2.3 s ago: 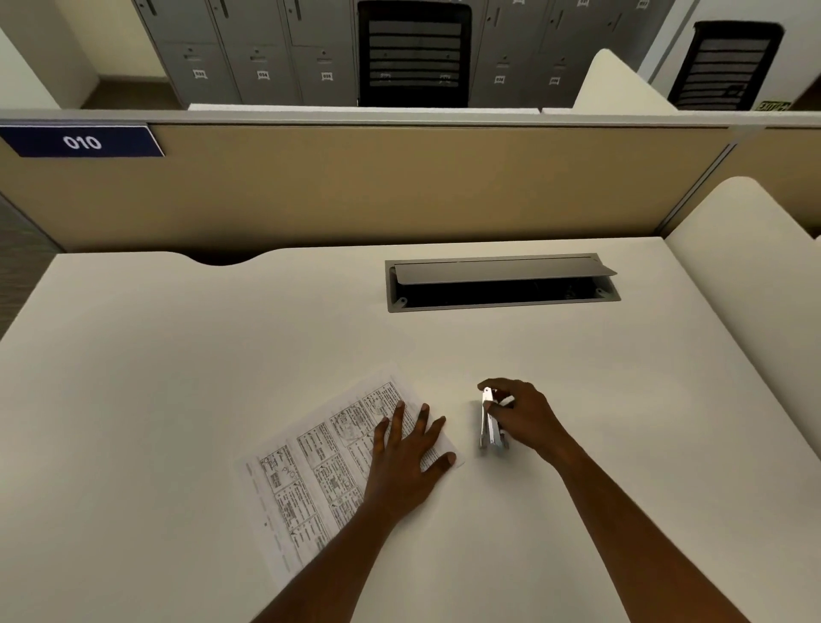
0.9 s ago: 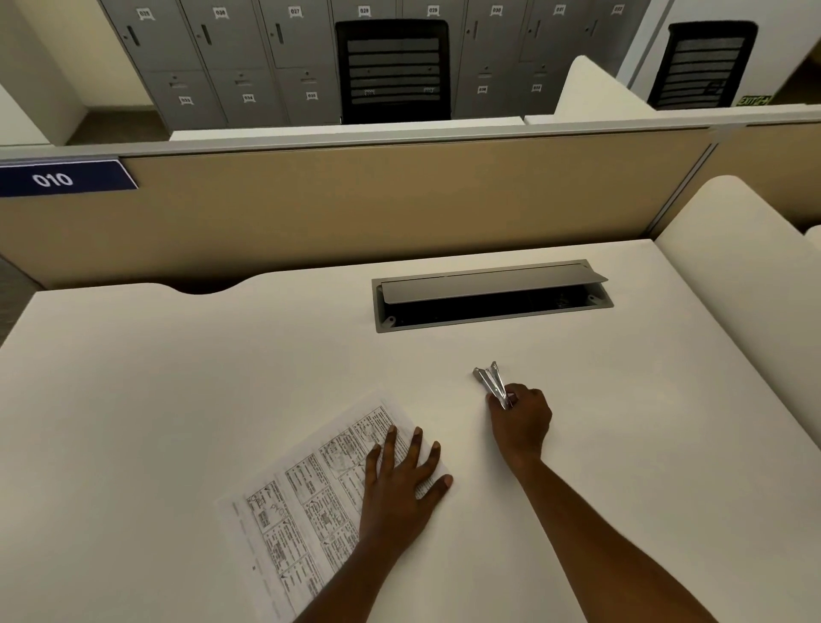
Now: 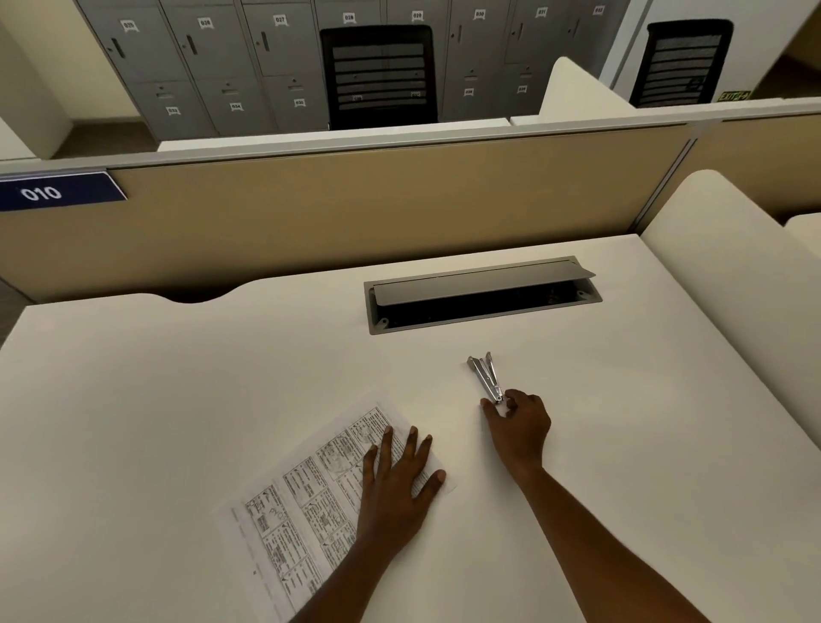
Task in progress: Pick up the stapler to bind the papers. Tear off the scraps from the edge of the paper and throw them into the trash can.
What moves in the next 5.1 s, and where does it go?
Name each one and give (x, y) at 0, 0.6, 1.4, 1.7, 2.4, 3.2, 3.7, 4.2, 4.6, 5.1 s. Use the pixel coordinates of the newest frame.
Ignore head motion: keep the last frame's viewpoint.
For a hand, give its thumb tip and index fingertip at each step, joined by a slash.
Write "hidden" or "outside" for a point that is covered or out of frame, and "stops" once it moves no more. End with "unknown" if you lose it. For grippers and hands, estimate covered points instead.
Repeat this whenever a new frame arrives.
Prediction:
printed paper sheets: (326, 510) (326, 510) (329, 512) (329, 514) (367, 442) (287, 613) outside outside outside outside
left hand: (438, 470)/(428, 432) (412, 452)/(408, 432) (422, 510)/(409, 466) (430, 516)/(411, 469) (373, 435)/(371, 404) (236, 389)/(263, 376) (220, 392)/(251, 376) (195, 403)/(234, 378) (147, 417)/(199, 399) (161, 405)/(217, 391)
right hand: (486, 405)/(500, 403) (462, 482)/(462, 467) (446, 499)/(449, 480) (436, 486)/(439, 477) (379, 419)/(386, 400) (346, 375)/(346, 360) (305, 392)/(309, 367) (209, 404)/(230, 386) (180, 406)/(197, 392) (191, 400)/(205, 385)

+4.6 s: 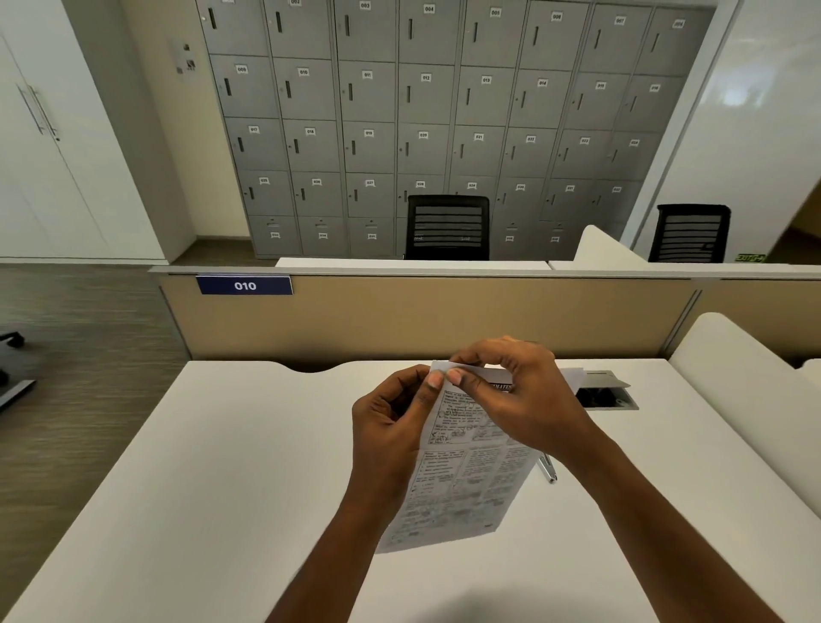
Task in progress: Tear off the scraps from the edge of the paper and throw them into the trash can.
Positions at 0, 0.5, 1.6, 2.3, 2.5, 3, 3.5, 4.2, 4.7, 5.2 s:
printed paper sheets: (468, 459) (462, 453) (476, 479) (482, 450) (488, 455) (504, 455) (494, 443) (500, 451) (468, 405) (473, 420)
left hand: (432, 372)/(447, 371) (432, 371)/(445, 373) (456, 380)/(469, 380) (470, 377)/(478, 368) (471, 378)/(480, 366) (472, 373)/(482, 363) (475, 371)/(483, 364) (489, 375)/(488, 361) (475, 376)/(477, 356) (463, 371)/(463, 357)
right hand: (447, 369)/(446, 368) (448, 369)/(447, 367) (470, 376)/(473, 386) (484, 374)/(488, 365) (486, 375)/(488, 367) (491, 373)/(492, 363) (496, 390)/(495, 350) (495, 373)/(499, 354) (506, 358)/(501, 359) (495, 358)/(484, 360)

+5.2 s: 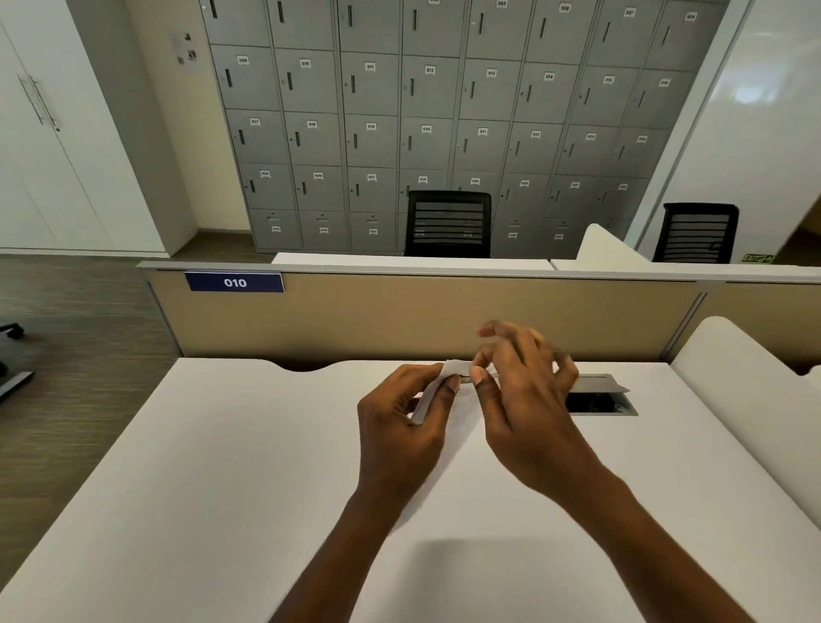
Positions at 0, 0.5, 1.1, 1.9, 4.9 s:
printed paper sheets: (455, 437) (420, 452) (394, 458) (340, 453) hidden
left hand: (448, 382)/(448, 367) (400, 373)/(403, 360) (365, 398)/(372, 380) (308, 396)/(316, 379) unknown
right hand: (481, 370)/(470, 372) (439, 379)/(439, 377) (397, 394)/(401, 356) (336, 383)/(344, 356) outside

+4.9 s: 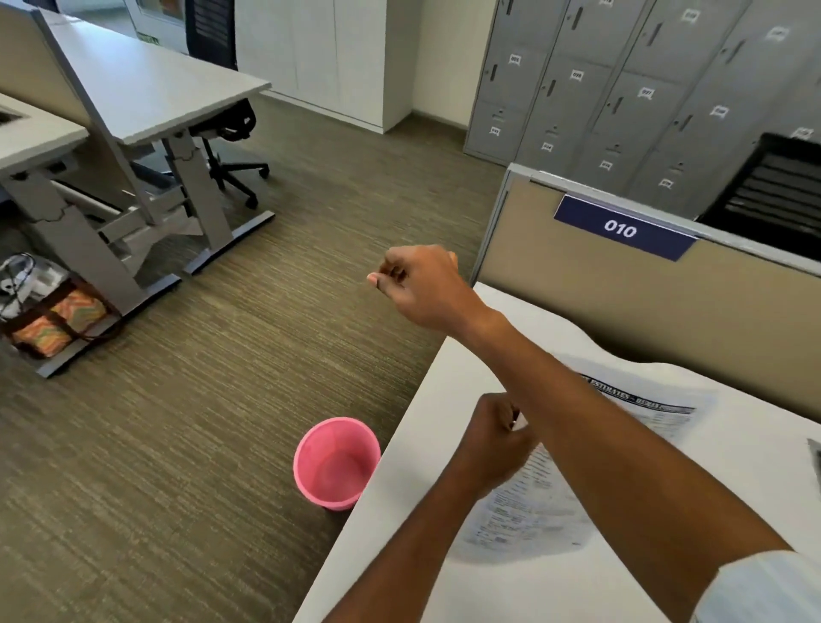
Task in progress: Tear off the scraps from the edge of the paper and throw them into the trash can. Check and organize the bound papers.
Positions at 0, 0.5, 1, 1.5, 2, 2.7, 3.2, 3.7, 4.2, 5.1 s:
printed paper sheets: hidden (649, 461) outside outside outside outside outside outside outside outside
right hand: (372, 275)/(381, 284) (791, 281)/(783, 279) outside outside outside outside outside outside outside outside

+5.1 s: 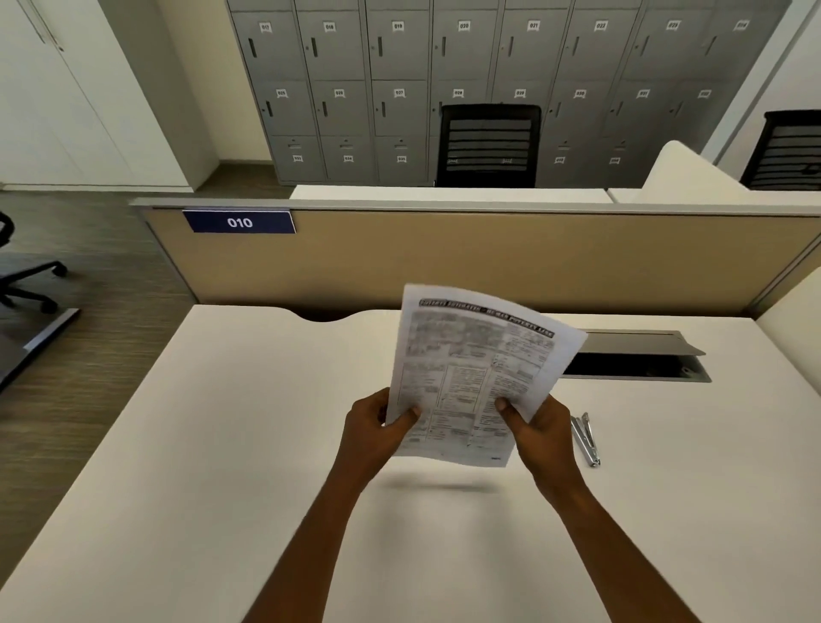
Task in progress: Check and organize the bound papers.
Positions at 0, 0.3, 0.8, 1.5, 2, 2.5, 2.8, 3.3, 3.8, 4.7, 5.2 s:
printed paper sheets: (472, 379) (494, 354) (448, 379) (444, 424) (445, 423) (445, 417) (438, 402) (451, 368) (444, 366) (455, 410) (461, 409)
left hand: (419, 405)/(419, 395) (407, 419)/(405, 399) (383, 400)/(377, 377) (382, 433)/(380, 422) (382, 435)/(380, 422) (378, 433)/(380, 423) (366, 405)/(365, 391) (431, 409)/(412, 373) (409, 392)/(410, 372) (410, 423)/(415, 400) (412, 420)/(424, 406)
right hand: (498, 400)/(501, 381) (510, 397)/(519, 364) (548, 393)/(554, 371) (502, 436)/(504, 415) (501, 437)/(503, 418) (500, 435)/(502, 417) (511, 418)/(512, 399) (503, 430)/(510, 406) (531, 408)/(545, 386) (495, 425)/(497, 402) (490, 427)/(493, 406)

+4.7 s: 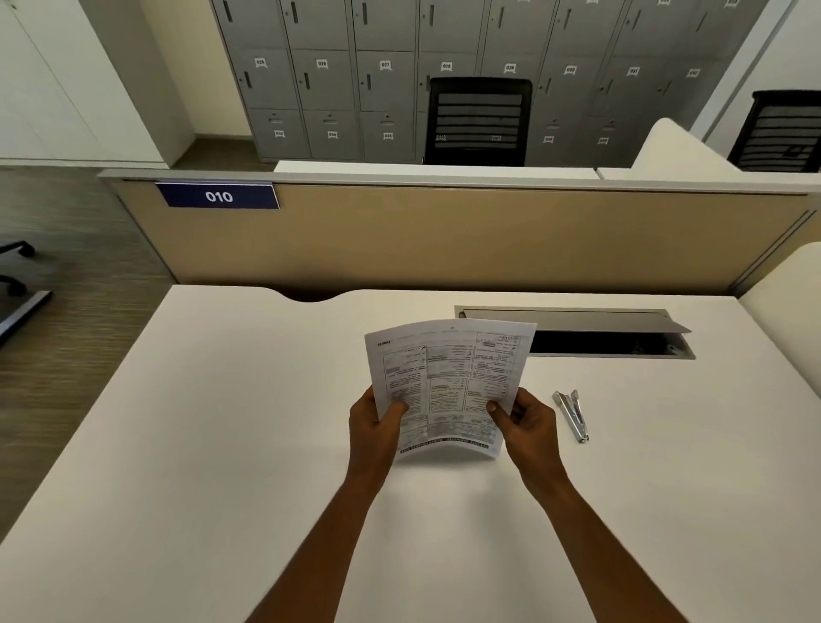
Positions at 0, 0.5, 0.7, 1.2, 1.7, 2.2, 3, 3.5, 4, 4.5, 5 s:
printed paper sheets: (448, 389) (454, 388) (455, 380) (451, 381) (454, 369) (438, 353) (470, 417) (480, 385) (451, 387) (461, 386) (465, 397)
left hand: (402, 402)/(407, 379) (404, 399)/(416, 385) (401, 392)/(416, 378) (402, 403)/(413, 384) (404, 400)/(415, 382) (373, 350)/(309, 312) (488, 396)/(482, 381) (434, 367)/(450, 356) (394, 374)/(404, 368) (408, 385)/(416, 366) (410, 396)/(430, 377)
right hand: (488, 404)/(490, 380) (483, 405)/(486, 384) (486, 397)/(486, 376) (479, 410)/(479, 389) (486, 407)/(484, 387) (517, 365)/(516, 364) (498, 400)/(494, 372) (573, 385)/(613, 329) (517, 392)/(515, 365) (518, 380)/(515, 371) (514, 393)/(509, 375)

